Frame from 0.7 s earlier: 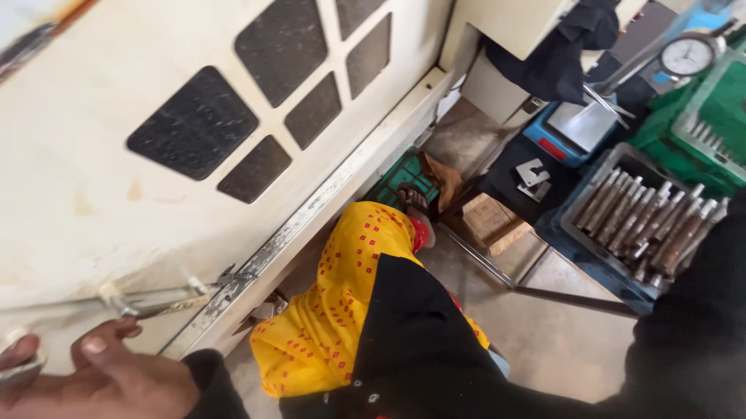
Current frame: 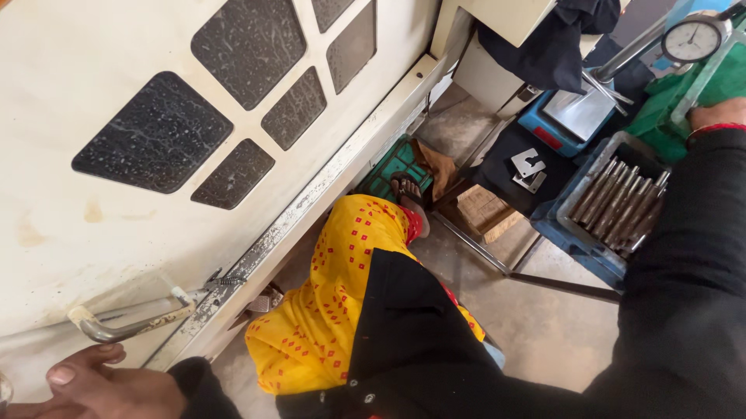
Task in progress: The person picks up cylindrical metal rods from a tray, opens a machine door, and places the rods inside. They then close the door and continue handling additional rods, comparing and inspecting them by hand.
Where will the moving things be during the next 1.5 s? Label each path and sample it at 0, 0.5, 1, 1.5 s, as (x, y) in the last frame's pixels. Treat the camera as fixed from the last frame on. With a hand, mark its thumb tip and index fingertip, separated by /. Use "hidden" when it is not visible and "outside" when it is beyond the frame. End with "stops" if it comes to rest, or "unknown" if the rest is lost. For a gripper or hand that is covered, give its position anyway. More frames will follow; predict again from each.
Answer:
left hand: (63, 369)/outside (63, 370)/outside (76, 365)/outside (111, 361)/outside
right hand: (680, 96)/(714, 98) (626, 108)/(635, 117) (594, 149)/(604, 139) unknown

